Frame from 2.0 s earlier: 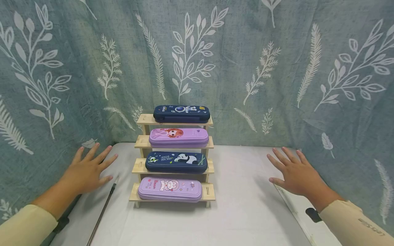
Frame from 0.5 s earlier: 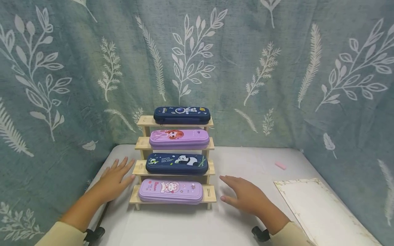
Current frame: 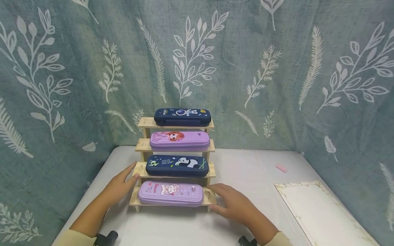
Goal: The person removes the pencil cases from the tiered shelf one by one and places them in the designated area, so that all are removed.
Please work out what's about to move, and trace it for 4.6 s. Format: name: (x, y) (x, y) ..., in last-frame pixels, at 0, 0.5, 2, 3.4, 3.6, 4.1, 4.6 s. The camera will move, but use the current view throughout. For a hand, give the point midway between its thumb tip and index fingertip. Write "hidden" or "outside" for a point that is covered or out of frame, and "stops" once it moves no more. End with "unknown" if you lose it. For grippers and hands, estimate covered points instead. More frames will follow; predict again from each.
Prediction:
light purple pencil case with bunny cartoon: (171, 193) (171, 193) (171, 193) (178, 197) (181, 197) (189, 196) (203, 193)
right hand: (212, 193) (203, 191) (196, 191) (202, 193) (205, 194) (214, 191) (227, 189)

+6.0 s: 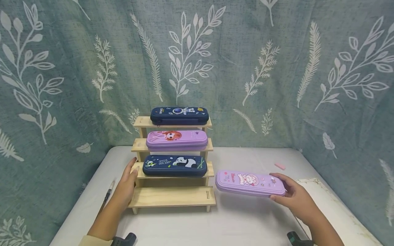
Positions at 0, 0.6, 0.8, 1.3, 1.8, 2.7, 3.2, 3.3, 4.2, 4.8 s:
light purple pencil case with bunny cartoon: (250, 183) (249, 166) (246, 163) (239, 165) stops
right hand: (271, 181) (268, 165) (264, 162) (257, 163) (256, 165) (257, 164) (242, 161) (236, 161) (205, 163) (196, 161)

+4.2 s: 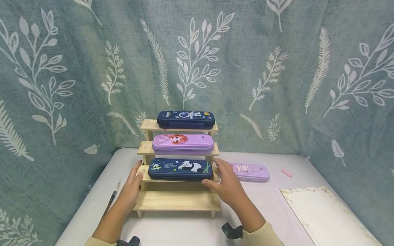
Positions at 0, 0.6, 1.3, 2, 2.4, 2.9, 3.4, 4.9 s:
navy pencil case with panda: (180, 169) (180, 169) (181, 169) (182, 174) (186, 179) (196, 182) (207, 185) (248, 178)
right hand: (211, 167) (201, 165) (199, 166) (202, 170) (206, 175) (217, 179) (228, 181) (266, 178)

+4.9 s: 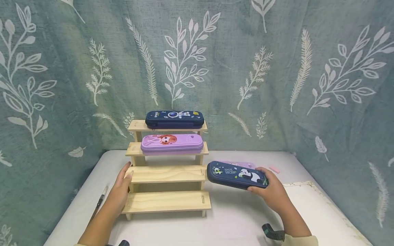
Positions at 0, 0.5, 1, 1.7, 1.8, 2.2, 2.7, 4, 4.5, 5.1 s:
navy pencil case with panda: (238, 176) (240, 177) (238, 183) stops
right hand: (254, 175) (255, 176) (253, 181) (255, 182) (255, 181) (256, 179) (257, 178) (211, 155) (199, 145) (192, 140)

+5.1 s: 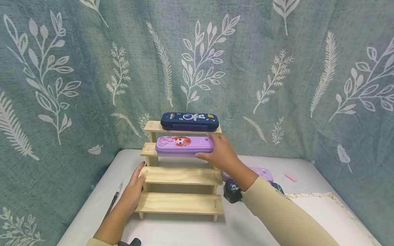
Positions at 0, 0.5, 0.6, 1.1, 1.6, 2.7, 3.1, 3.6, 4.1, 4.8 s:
purple pencil case with red-haired girl: (187, 146) (186, 145) (187, 145) (191, 148) (199, 154) (232, 181) (245, 187) (265, 192) (264, 200) (261, 209)
right hand: (206, 143) (207, 145) (207, 145) (211, 148) (220, 153) (253, 179) (265, 184) (283, 191) (283, 199) (279, 206)

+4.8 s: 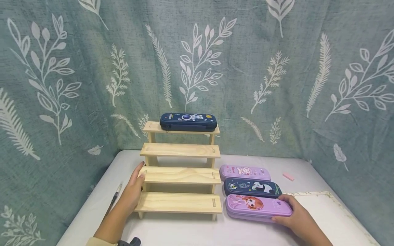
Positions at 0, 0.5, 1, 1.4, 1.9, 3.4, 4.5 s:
right hand: (276, 205) (275, 206) (277, 206) (276, 205) (276, 182) (213, 122) (202, 120)

